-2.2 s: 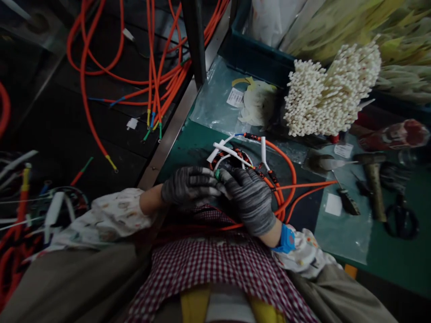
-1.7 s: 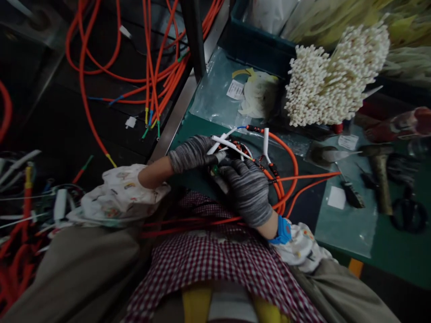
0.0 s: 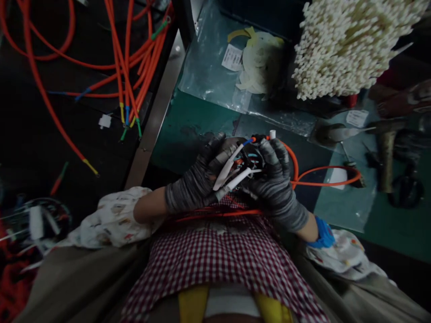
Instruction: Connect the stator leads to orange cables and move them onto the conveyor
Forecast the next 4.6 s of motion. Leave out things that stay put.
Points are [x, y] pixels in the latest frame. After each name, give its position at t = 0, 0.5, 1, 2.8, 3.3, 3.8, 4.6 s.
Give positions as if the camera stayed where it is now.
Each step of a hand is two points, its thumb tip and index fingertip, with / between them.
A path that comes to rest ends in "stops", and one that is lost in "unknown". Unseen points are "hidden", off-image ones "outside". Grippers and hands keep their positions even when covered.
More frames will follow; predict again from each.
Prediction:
motor stator with orange cables: [239, 163] [241, 164] [239, 166] [256, 164] [260, 162] [255, 162] [245, 165]
left hand: [226, 184]/[241, 156] [231, 186]/[244, 164] [239, 192]/[237, 163] unknown
right hand: [237, 174]/[255, 142] [235, 184]/[244, 158] [233, 184]/[247, 157] [261, 175]/[269, 146] [256, 172]/[276, 139] [260, 176]/[262, 153] unknown

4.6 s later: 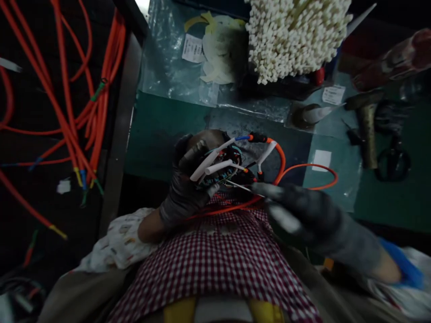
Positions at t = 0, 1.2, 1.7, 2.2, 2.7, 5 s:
black-handled screwdriver: hidden [244, 186] [240, 187] [235, 187] [237, 190] hidden
left hand: [214, 178]/[206, 146] [224, 185]/[206, 151] [225, 186]/[201, 154] [221, 184]/[203, 155] [224, 186]/[202, 154] [221, 186]/[198, 158]

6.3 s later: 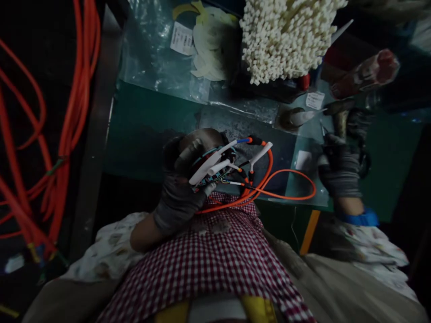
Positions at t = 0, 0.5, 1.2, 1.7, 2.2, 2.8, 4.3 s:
motor stator with orange cables: [210, 160] [220, 158] [220, 161] [204, 158] [177, 141] [182, 140] [183, 141]
left hand: [208, 179]/[203, 150] [218, 177]/[211, 143] [213, 177]/[219, 142] [208, 173]/[199, 130] [173, 158]/[183, 152] [186, 163]/[187, 158] [191, 162]/[184, 161]
right hand: [321, 149]/[326, 132] [234, 162]/[231, 145] [228, 164]/[229, 136] unknown

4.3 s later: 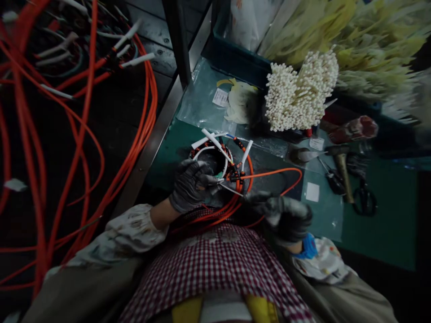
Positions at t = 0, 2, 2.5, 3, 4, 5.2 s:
motor stator with orange cables: [213, 164] [213, 165] [203, 167] [203, 166] [201, 161] [199, 163]
right hand: [252, 198]/[240, 212] [223, 146]/[219, 135] [201, 154]/[184, 144] [264, 118]/[268, 111] unknown

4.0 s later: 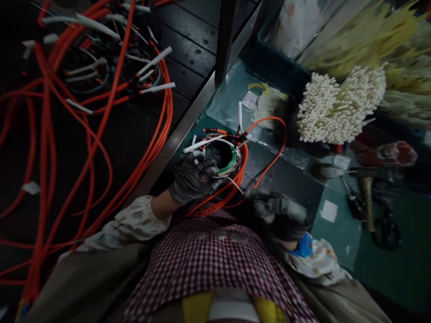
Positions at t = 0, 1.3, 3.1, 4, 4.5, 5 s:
motor stator with orange cables: [220, 158] [220, 159] [222, 177] [232, 176] [246, 176] [254, 171]
small white glue bottle: [331, 171] [331, 171] [236, 201] [239, 203] [260, 198] [272, 189]
white cable tie: hidden [211, 197] hidden [231, 213] [238, 209] [246, 203]

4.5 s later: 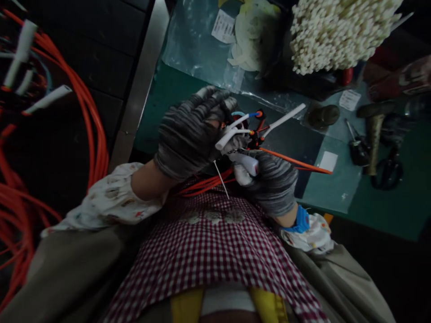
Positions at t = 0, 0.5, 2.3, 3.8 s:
motor stator with orange cables: [226, 139] [238, 132] [216, 138] [224, 141]
black-handled screwdriver: [356, 146] [356, 146] [254, 167] hidden
small white glue bottle: [246, 162] [263, 148] [347, 108] [347, 108]
white cable tie: [222, 179] [232, 171] [203, 181] [207, 182]
left hand: [242, 135]/[236, 108] [262, 115]/[247, 105] [223, 146]/[219, 103] [221, 147]/[228, 105]
right hand: [236, 162]/[232, 157] [248, 147]/[253, 144] [256, 182]/[247, 165] unknown

